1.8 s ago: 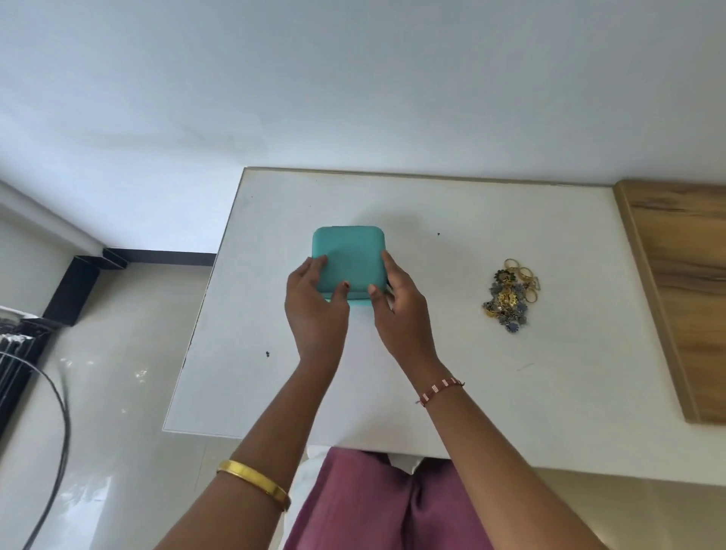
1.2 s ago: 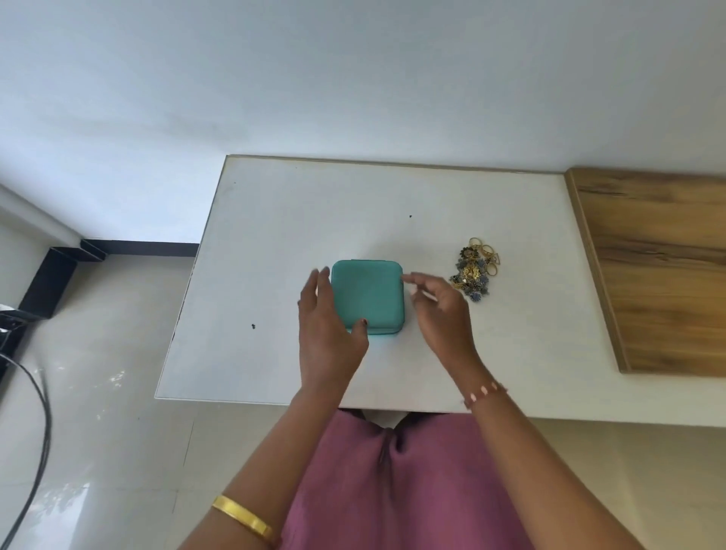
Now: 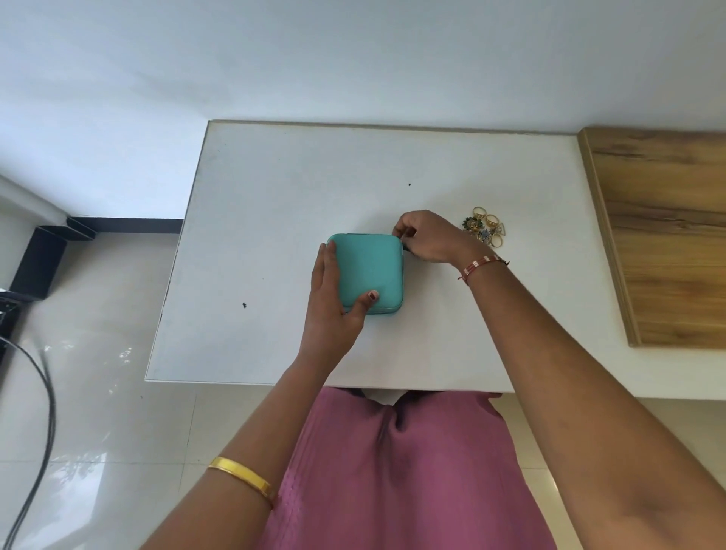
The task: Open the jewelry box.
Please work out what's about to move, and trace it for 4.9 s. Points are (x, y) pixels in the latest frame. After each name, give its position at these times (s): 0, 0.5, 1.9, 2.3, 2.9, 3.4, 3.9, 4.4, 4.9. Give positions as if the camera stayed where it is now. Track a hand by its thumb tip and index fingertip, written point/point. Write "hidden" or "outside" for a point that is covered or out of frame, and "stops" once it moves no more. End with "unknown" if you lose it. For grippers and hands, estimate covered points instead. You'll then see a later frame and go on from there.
left hand: (372, 288)/(327, 238) (372, 287)/(327, 239) (378, 327)/(379, 325) (373, 322)/(381, 329) (310, 292)/(314, 302) (316, 245)/(325, 252) (317, 280)/(329, 249) (330, 304)/(334, 261) (325, 311)/(333, 262)
right hand: (404, 239)/(394, 241) (416, 285)/(408, 286) (382, 287)/(385, 260) (383, 286)/(385, 261) (383, 287)/(384, 262) (383, 287)/(384, 262) (373, 317)/(384, 269) (378, 320)/(389, 277) (388, 188)/(392, 211)

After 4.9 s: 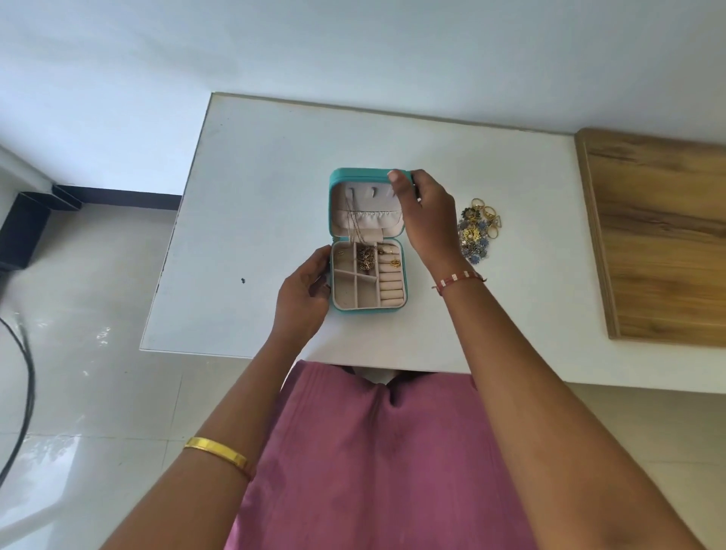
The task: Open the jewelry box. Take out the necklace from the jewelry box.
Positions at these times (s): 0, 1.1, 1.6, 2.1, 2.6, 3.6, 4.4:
left hand: (323, 291)/(334, 243) (322, 262)/(319, 231) (327, 211)/(352, 217) (326, 215)/(348, 221) (328, 217)/(348, 220) stops
right hand: (394, 171)/(395, 195) (394, 211)/(414, 201) (365, 225)/(367, 220) (360, 217)/(363, 218) (359, 211)/(360, 211) (360, 217)/(360, 211) (357, 198)/(353, 198)

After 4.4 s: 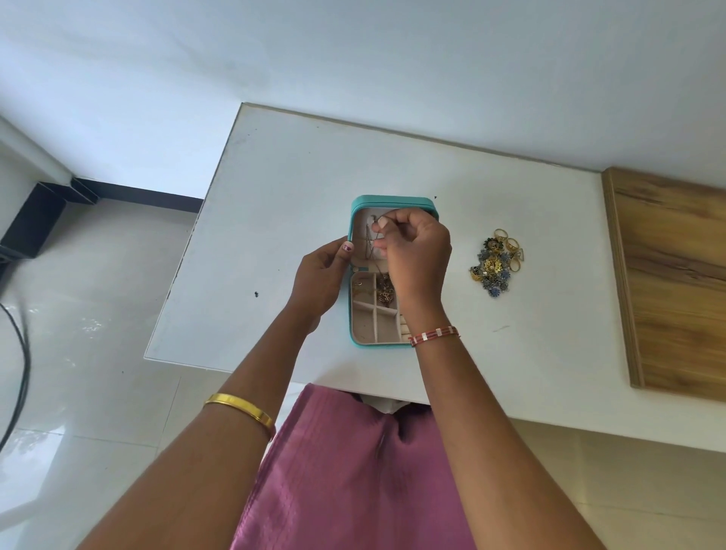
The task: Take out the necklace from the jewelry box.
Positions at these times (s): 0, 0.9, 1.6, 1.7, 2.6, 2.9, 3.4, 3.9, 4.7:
thin chain necklace with small charm: (375, 240) (393, 250) (516, 323) (500, 330) (491, 349) stops
yellow gold chain: (414, 296) (414, 296) (414, 296) (414, 296) (421, 296) (418, 291) (438, 278) (492, 274) (465, 316)
left hand: (348, 242)/(365, 244) (345, 243)/(363, 244) (345, 251)/(359, 238) (345, 251)/(359, 238) (349, 260)/(354, 237) (350, 263)/(362, 251) (349, 264)/(362, 249) (350, 288)/(349, 262) (349, 301)/(356, 275)
right hand: (382, 221)/(379, 221) (416, 214)/(413, 215) (517, 270)/(520, 271) (503, 282)/(503, 284) (425, 294)/(425, 279) (422, 309)/(418, 308) (444, 277)/(441, 275) (535, 256)/(538, 258) (470, 315)/(467, 302)

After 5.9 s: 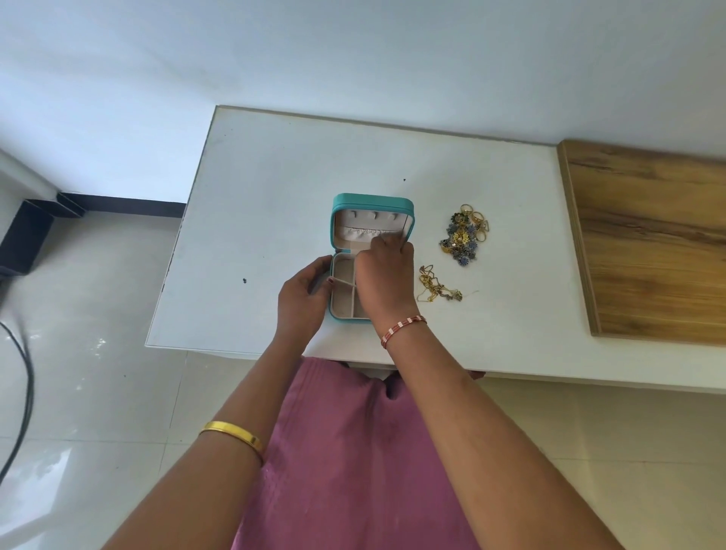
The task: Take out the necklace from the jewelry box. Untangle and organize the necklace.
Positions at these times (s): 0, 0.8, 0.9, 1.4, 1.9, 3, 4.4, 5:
teal jewelry box: (368, 256) (368, 259) (367, 259) (366, 258) (348, 255) (266, 233) stops
thin chain necklace with wide pendant: hidden (463, 265) (470, 270) (447, 293) (432, 291) (432, 291) (457, 283) (461, 294)
left hand: (329, 280)/(333, 256) (326, 292)/(331, 270) (327, 296)/(333, 272) (327, 302)/(331, 278) (306, 299)/(308, 286) (313, 279)/(318, 272) (443, 286)/(455, 256) (474, 286)/(482, 288)
right hand: (373, 258)/(370, 255) (479, 251)/(468, 252) (485, 258)/(479, 260) (455, 292)/(444, 284) (387, 293)/(382, 281) (403, 288)/(399, 279) (481, 249)/(474, 255) (516, 217)/(510, 227)

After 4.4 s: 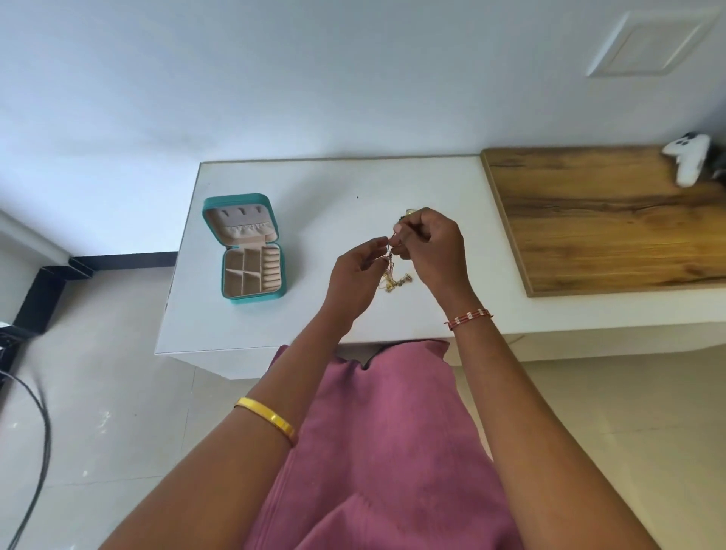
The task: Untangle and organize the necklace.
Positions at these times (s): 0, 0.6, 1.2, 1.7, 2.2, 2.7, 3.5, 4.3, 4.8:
thin chain necklace with wide pendant: (390, 256) (379, 252) (344, 260) (336, 265) (360, 273) (342, 290) (339, 296) (343, 291) (343, 283)
left hand: (381, 261)/(388, 239) (388, 246)/(391, 246) (288, 231)/(290, 247) (266, 255)/(262, 273) (318, 274)/(336, 281) (312, 292)/(326, 293) (314, 266)/(336, 253) (335, 322)/(351, 303) (304, 328)/(317, 312)
right hand: (401, 228)/(395, 232) (403, 193)/(401, 200) (381, 215)/(401, 252) (428, 224)/(419, 229) (362, 255)/(339, 248) (360, 260)/(351, 250) (351, 277)/(353, 295) (376, 213)/(356, 226) (394, 210)/(378, 220)

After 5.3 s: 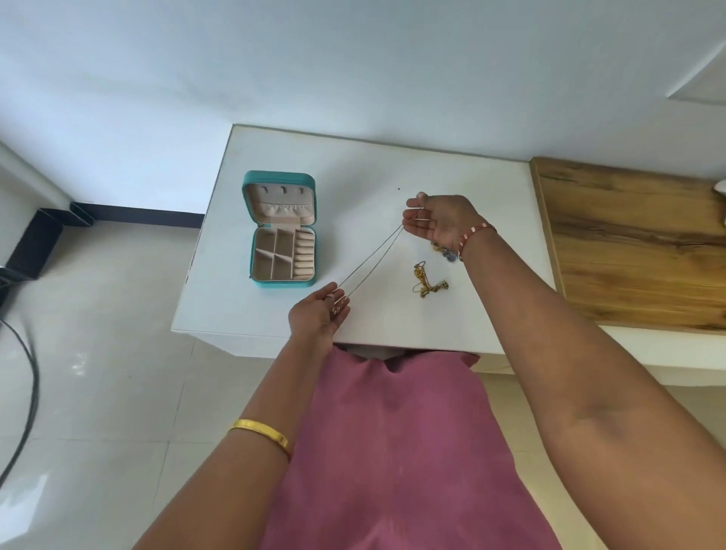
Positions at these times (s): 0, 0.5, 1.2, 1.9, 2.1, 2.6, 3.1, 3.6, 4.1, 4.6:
thin chain necklace with wide pendant: (370, 262) (367, 242) (356, 239) stops
thin chain necklace with small charm: (434, 287) (434, 287) (434, 287) (434, 287) (434, 287) (434, 287) (434, 287) (422, 287) (434, 272) (441, 276)
yellow gold chain: (422, 276) (422, 276) (422, 276) (422, 276) (422, 276) (422, 276) (422, 276) (422, 276) (432, 265) (453, 249)
left hand: (336, 305)/(337, 291) (349, 292)/(349, 283) (347, 289)/(341, 280) (347, 295)/(342, 282) (346, 296)/(342, 284) (340, 290)/(339, 285) (409, 282)/(412, 278) (401, 291)/(406, 285) (428, 271)/(435, 254) (452, 263)/(456, 261)
right hand: (417, 197)/(410, 207) (381, 175)/(390, 176) (356, 181)/(370, 180) (359, 185)/(368, 185) (356, 186)/(367, 186) (377, 181)/(381, 185) (436, 274)/(433, 278) (428, 286)/(427, 285) (438, 254)/(435, 255) (466, 232)/(462, 234)

